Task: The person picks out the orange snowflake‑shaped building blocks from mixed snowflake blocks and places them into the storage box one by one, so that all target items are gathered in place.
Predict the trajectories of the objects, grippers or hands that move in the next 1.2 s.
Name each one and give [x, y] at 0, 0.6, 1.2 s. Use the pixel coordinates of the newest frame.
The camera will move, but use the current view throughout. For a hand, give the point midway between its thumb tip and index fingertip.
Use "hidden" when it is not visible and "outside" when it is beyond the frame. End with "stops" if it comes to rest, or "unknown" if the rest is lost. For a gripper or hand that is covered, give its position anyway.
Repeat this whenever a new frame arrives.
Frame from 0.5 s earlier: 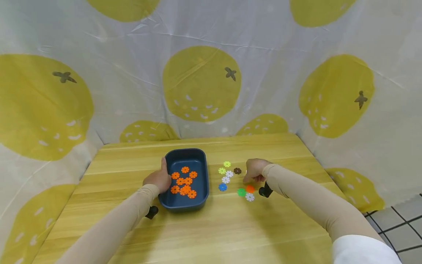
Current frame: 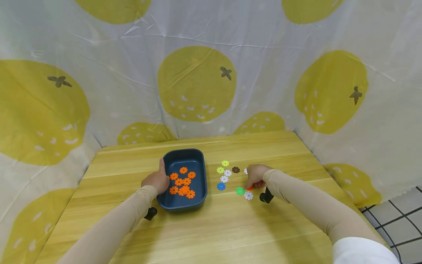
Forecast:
orange snowflake block: [250, 188] [246, 182] [186, 165]
right hand: [244, 188] [238, 181] [181, 161]

